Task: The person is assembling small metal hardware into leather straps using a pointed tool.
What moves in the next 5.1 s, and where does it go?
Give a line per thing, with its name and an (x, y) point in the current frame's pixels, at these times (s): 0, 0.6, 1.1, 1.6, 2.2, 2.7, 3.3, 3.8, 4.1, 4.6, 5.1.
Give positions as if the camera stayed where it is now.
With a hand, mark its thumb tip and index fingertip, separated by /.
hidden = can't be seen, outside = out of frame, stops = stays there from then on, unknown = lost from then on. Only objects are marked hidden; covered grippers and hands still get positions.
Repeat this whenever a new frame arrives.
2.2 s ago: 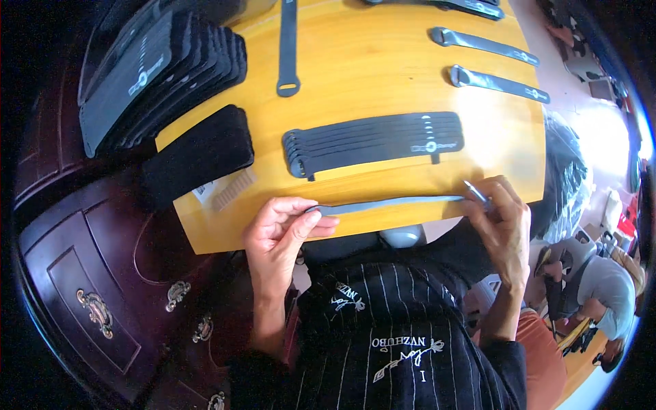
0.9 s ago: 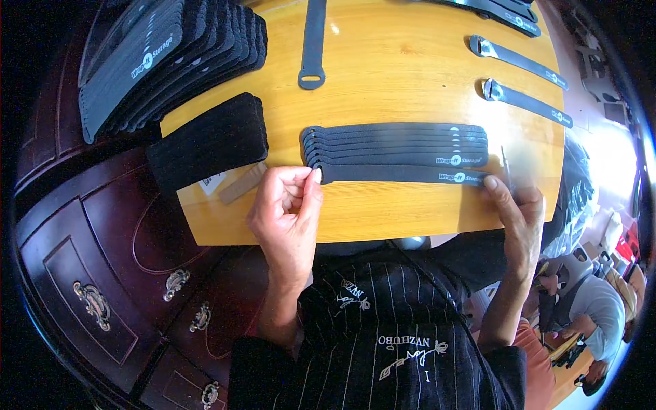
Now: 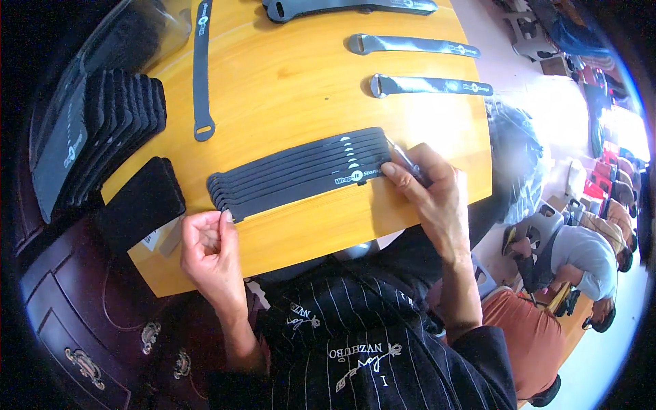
gray strap with white logo: (432, 85) (432, 85) (432, 85) (432, 85) (370, 208) (327, 217) (312, 200) (316, 196) (309, 194) stops
small pointed metal tool: (408, 163) (407, 157) (360, 165) (454, 184) (434, 214) (443, 201) (430, 185) (436, 184) (423, 180) (417, 176) (416, 159)
left hand: (227, 214)/(219, 220) (227, 212)/(220, 216) (253, 205)/(245, 206) (359, 102)/(347, 88) (325, 222)/(325, 218) (247, 250)/(247, 241) (235, 222)/(226, 222) (239, 216)/(229, 217) (229, 217)/(220, 221) stops
right hand: (389, 168)/(401, 170) (384, 164)/(399, 159) (341, 176)/(364, 173) (429, 168)/(428, 188) (419, 212)/(428, 201) (408, 204)/(419, 202) (400, 185)/(407, 191) (403, 182)/(409, 188) (392, 177)/(406, 183) (389, 175)/(408, 182) (390, 168)/(405, 167)

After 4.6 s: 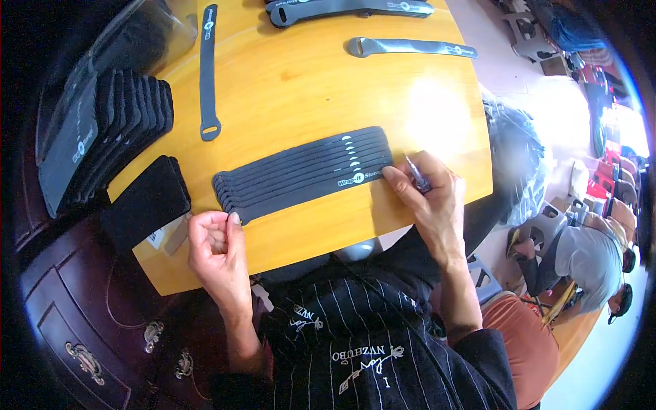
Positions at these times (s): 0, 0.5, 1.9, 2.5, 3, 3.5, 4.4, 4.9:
gray strap with white logo: (413, 46) (413, 46) (417, 46) (413, 127) (344, 264) (330, 233) (312, 203) (311, 200)
small pointed metal tool: (417, 174) (416, 158) hidden hidden (400, 253) (435, 219) (429, 189) (428, 186)
left hand: (233, 216)/(224, 220) (231, 215)/(225, 217) (358, 52)/(349, 33) (352, 162)/(352, 148) (286, 271)/(287, 262) (265, 255)/(267, 241) (242, 220)/(232, 224) (243, 217)/(233, 221)
right hand: (390, 174)/(409, 180) (391, 167)/(405, 166) outside outside (386, 263)/(394, 242) (404, 226)/(407, 220) (395, 189)/(401, 190) (393, 183)/(403, 190)

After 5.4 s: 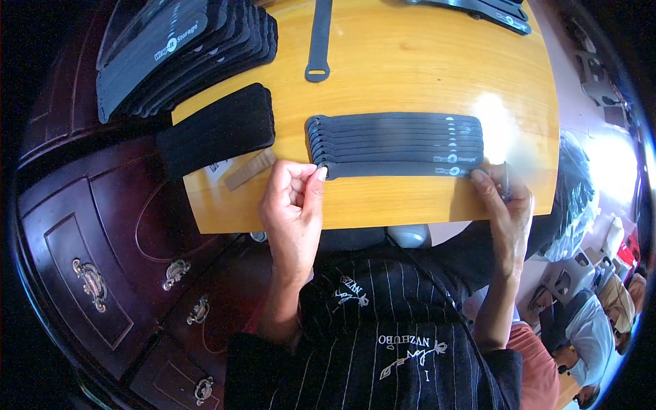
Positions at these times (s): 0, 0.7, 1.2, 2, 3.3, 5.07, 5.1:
gray strap with white logo: (322, 25) (322, 25) (322, 25) (322, 25) (321, 18) (410, 208) (409, 206)
small pointed metal tool: (505, 182) (495, 180) (495, 173) (502, 158) (487, 154) (501, 219) (502, 218)
left hand: (322, 172)/(314, 173) (319, 169)/(308, 173) (317, 170)/(306, 174) (320, 166)/(315, 168) (323, 59)/(302, 56) (332, 210)/(333, 199) (332, 208)/(333, 198)
right hand: (477, 173)/(483, 186) (472, 173)/(485, 179) (473, 166)/(485, 178) (475, 160)/(484, 166) (467, 153)/(458, 164) (480, 216)/(482, 211) (482, 213)/(483, 211)

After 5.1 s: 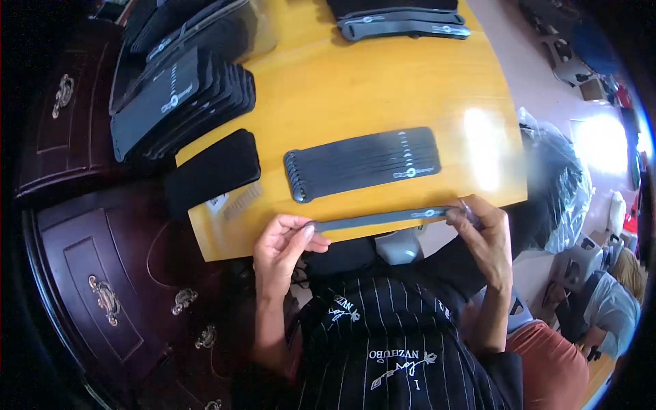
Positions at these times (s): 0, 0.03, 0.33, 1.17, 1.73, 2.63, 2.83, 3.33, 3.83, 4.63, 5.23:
gray strap with white logo: (377, 218) (375, 216) (368, 198) (355, 186) (361, 184) (364, 178) (363, 179) (360, 192) stops
small pointed metal tool: (468, 212) (469, 211) (465, 196) (468, 184) (475, 185) (450, 173) (454, 168) (453, 171) (419, 163) (488, 169) (473, 167)
left hand: (311, 230)/(312, 221) (311, 228)/(312, 220) (304, 212)/(300, 207) (303, 203)/(295, 202) (309, 200)/(299, 199) (295, 202)/(284, 203) (296, 201)/(285, 201) (292, 203)/(288, 200) (304, 182)/(310, 184) (455, 149)/(447, 109) (386, 150)/(362, 101)
right hand: (446, 214)/(449, 210) (447, 211)/(450, 209) (441, 200)/(447, 199) (441, 180)/(454, 191) (446, 179)/(457, 193) (431, 177)/(445, 179) (432, 174)/(446, 173) (424, 174)/(437, 182) (397, 174)/(407, 180) (487, 149)/(478, 145) (462, 154)/(462, 149)

